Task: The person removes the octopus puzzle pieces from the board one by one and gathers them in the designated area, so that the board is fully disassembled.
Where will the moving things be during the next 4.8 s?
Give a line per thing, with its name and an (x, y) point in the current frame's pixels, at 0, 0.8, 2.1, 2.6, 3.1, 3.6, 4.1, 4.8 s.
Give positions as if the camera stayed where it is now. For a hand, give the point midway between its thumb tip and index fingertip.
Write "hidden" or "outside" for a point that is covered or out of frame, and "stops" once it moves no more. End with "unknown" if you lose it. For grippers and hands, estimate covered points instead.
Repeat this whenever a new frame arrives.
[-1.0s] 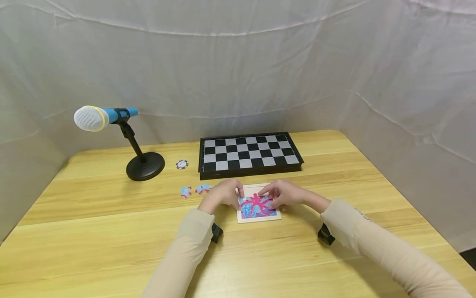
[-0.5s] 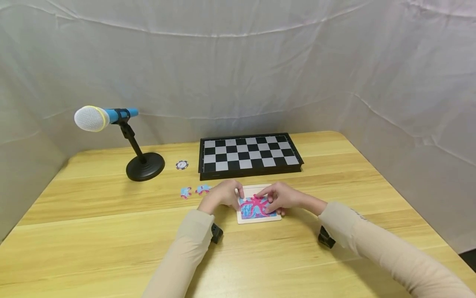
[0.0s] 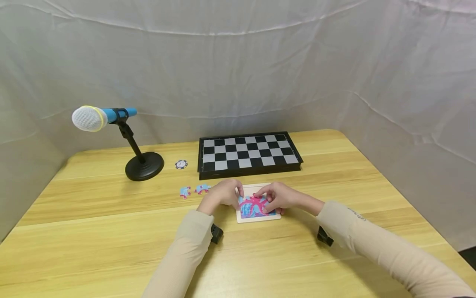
blue puzzle piece with pink tentacle: (245, 202) (245, 202) (238, 198) (227, 199) (210, 197) (194, 200) (188, 203) (187, 204)
left hand: (241, 204) (243, 199) (233, 195) (223, 194) (206, 194) (190, 194) (184, 199) (182, 198)

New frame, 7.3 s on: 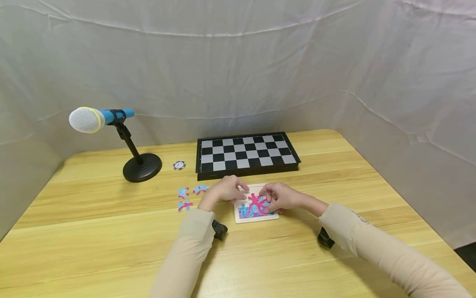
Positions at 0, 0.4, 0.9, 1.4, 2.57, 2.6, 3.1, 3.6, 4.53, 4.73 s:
mostly pink octopus puzzle piece: (255, 200) (255, 200) (255, 200) (254, 200) (255, 200) (255, 199) (254, 197) (244, 196) (217, 198) (211, 200)
left hand: (249, 194) (252, 196) (253, 196) (252, 193) (253, 193) (253, 193) (252, 191) (243, 190) (215, 190) (210, 192)

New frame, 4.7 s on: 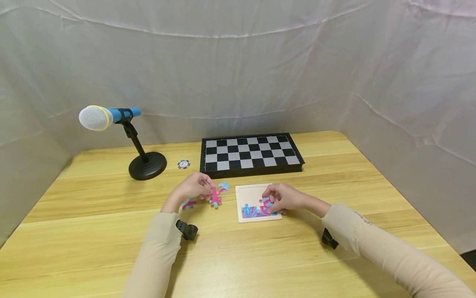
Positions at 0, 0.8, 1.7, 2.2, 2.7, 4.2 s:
mostly pink octopus puzzle piece: (215, 199) (205, 201) stops
left hand: (214, 191) (203, 194) (207, 192) (217, 190) (230, 191) (264, 198)

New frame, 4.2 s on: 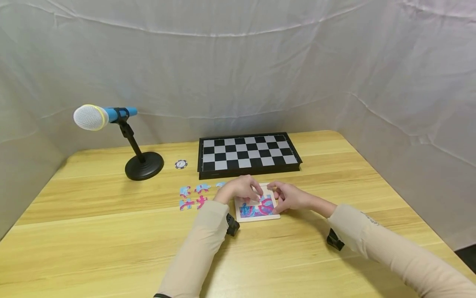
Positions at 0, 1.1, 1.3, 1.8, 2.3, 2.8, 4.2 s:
blue puzzle piece with pink stripe: (266, 199) (267, 199) (266, 198) (266, 198) (263, 197) (251, 196) (223, 198)
left hand: (262, 197) (262, 196) (263, 195) (263, 195) (261, 192) (249, 191) (221, 195)

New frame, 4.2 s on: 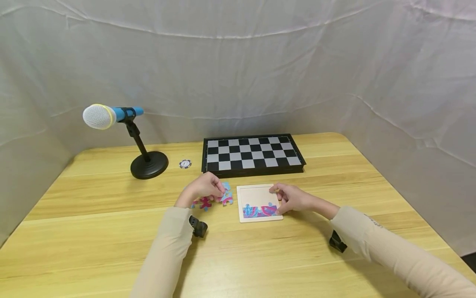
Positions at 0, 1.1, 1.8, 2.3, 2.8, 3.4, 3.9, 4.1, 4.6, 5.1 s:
left hand: (224, 195) (226, 193) (242, 198) (246, 204) (247, 207) (246, 208) (246, 207) (247, 206) stops

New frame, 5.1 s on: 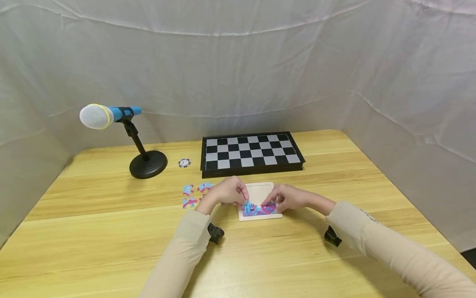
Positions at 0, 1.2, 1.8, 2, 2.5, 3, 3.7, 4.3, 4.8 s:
blue and purple corner puzzle piece: (249, 209) (226, 206) (205, 208) (198, 209) (189, 217) stops
left hand: (247, 202) (225, 198) (205, 200) (198, 202) (190, 208) (188, 208) (205, 196) (227, 195) (243, 197)

